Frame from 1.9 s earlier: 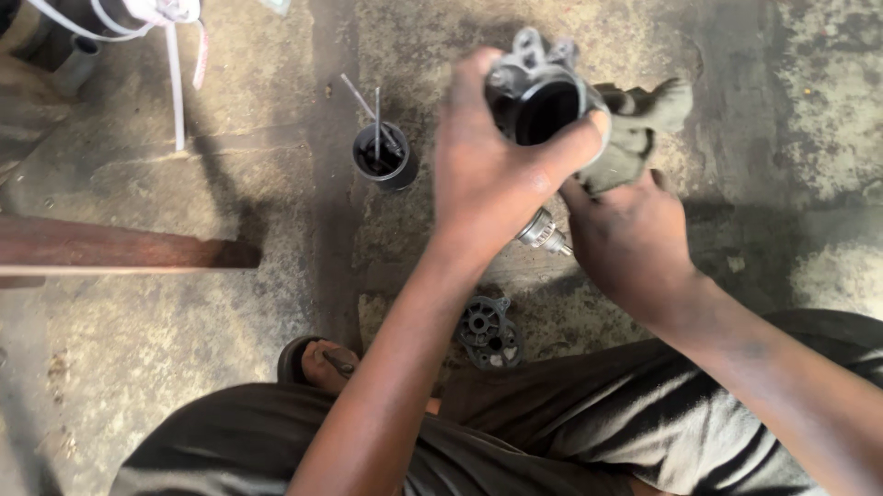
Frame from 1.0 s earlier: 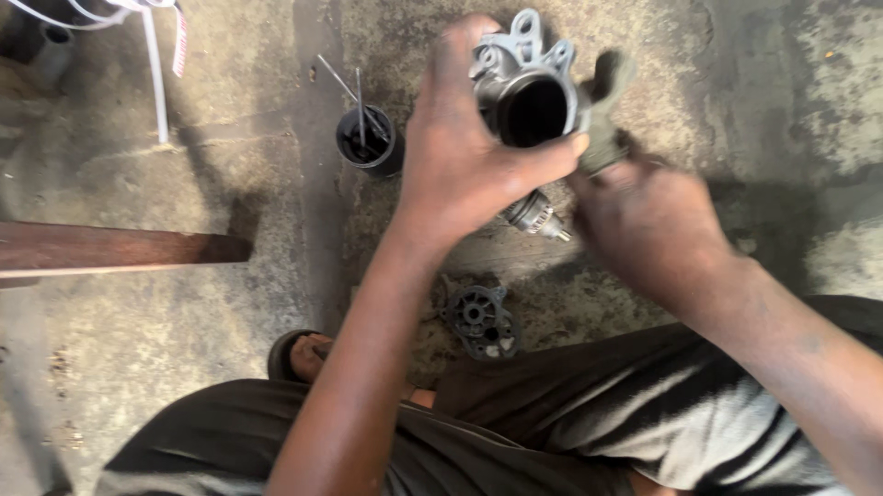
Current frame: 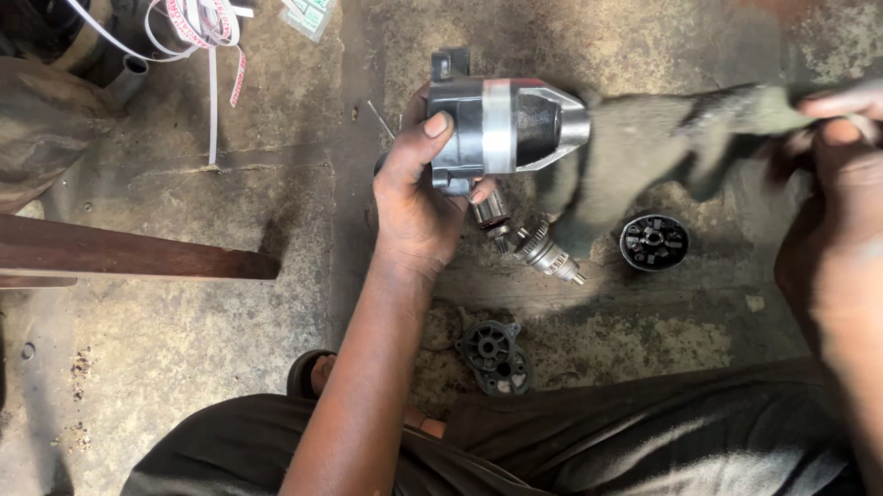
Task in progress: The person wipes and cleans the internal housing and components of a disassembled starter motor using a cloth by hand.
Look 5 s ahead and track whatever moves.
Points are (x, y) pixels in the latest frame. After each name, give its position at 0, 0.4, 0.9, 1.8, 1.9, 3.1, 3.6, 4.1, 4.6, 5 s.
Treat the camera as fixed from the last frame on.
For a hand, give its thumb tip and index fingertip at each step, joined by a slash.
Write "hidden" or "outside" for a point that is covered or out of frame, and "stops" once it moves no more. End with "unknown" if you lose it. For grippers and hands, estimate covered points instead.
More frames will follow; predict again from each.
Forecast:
silver metal starter motor housing: (499, 127) (508, 134) (521, 136) (582, 167) (576, 167) (598, 188) (588, 186) (598, 181) (584, 153) (560, 148)
dark green cloth rag: (662, 145) (747, 157) (691, 170) (667, 173) (662, 179) (703, 195) (672, 228) (684, 206) (693, 168) (675, 184)
left hand: (437, 125)/(462, 81) (464, 128)/(467, 89) (487, 135)/(474, 89) (536, 145)/(543, 123) (526, 143)/(547, 127) (537, 166)/(601, 155) (525, 168)/(586, 151) (554, 171)/(564, 139) (519, 148)/(593, 167) (486, 143)/(580, 169)
right hand: (815, 145)/(787, 137) (802, 151)/(797, 131) (804, 118)/(809, 93) (675, 193)/(699, 104) (671, 190)/(700, 105) (678, 169)/(668, 171) (670, 187)/(646, 150) (680, 172)/(659, 167) (732, 119)/(697, 124) (748, 124)/(705, 118)

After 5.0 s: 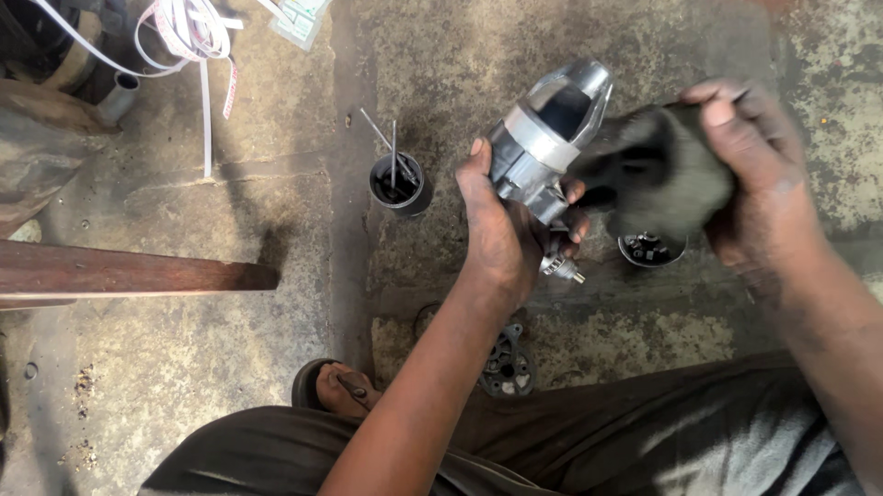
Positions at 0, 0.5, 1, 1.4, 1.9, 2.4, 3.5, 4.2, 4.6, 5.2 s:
silver metal starter motor housing: (545, 142) (534, 141) (602, 170) (606, 175) (628, 175) (634, 181) (634, 193) (695, 241) (582, 197) (554, 177)
dark green cloth rag: (662, 172) (608, 174) (637, 216) (636, 224) (647, 219) (669, 228) (686, 233) (671, 134) (681, 128) (621, 252)
left hand: (470, 140)/(566, 162) (469, 145)/(552, 168) (541, 160)/(615, 225) (530, 149)/(621, 231) (551, 163)/(631, 236) (536, 163)/(661, 236) (544, 178)/(659, 238) (585, 170)/(723, 276) (493, 174)/(632, 232) (476, 178)/(561, 150)
right hand: (731, 109)/(689, 104) (635, 181)/(670, 72) (615, 210)/(651, 75) (606, 213)/(678, 70) (628, 215)/(721, 69) (658, 231)/(729, 57) (650, 232)/(665, 108) (728, 119)/(771, 9) (739, 120)/(720, 54) (622, 224)/(612, 153)

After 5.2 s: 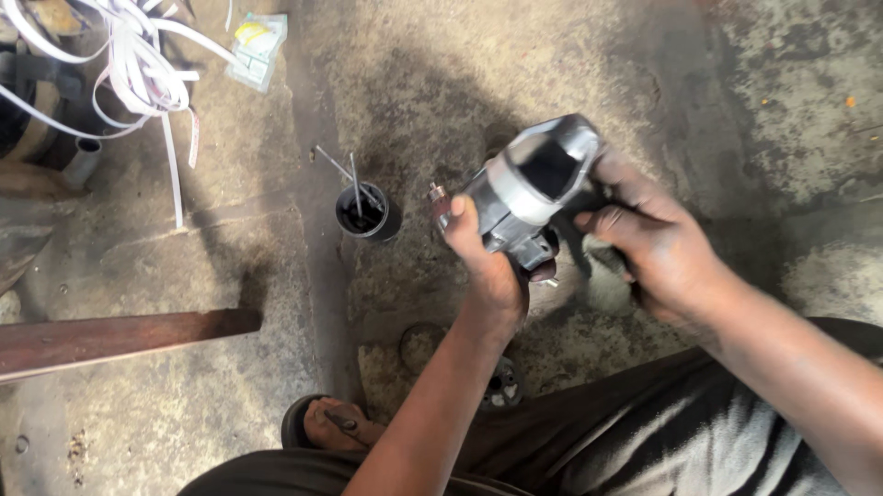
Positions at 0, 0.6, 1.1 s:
silver metal starter motor housing: (524, 190) (487, 165) (485, 154)
dark green cloth rag: (596, 255) (591, 228) (866, 65)
left hand: (450, 198)/(529, 164) (429, 180)/(460, 156) (513, 176)/(445, 110)
right hand: (594, 229)/(578, 162) (631, 224)/(601, 130) outside

